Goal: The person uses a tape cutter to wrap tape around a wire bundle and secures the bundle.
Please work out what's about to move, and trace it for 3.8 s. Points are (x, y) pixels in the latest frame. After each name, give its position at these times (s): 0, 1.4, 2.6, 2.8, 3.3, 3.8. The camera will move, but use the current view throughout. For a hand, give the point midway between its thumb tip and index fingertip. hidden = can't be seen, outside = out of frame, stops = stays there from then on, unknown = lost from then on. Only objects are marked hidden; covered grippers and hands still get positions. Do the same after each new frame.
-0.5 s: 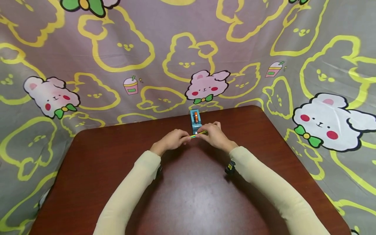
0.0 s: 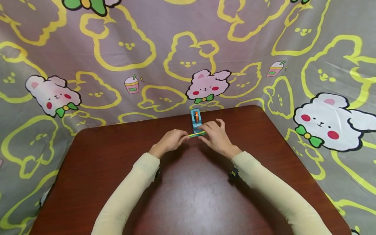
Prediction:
left hand: (188, 139) (188, 143) (181, 141) (178, 138) stops
right hand: (198, 134) (196, 146) (203, 135) stops

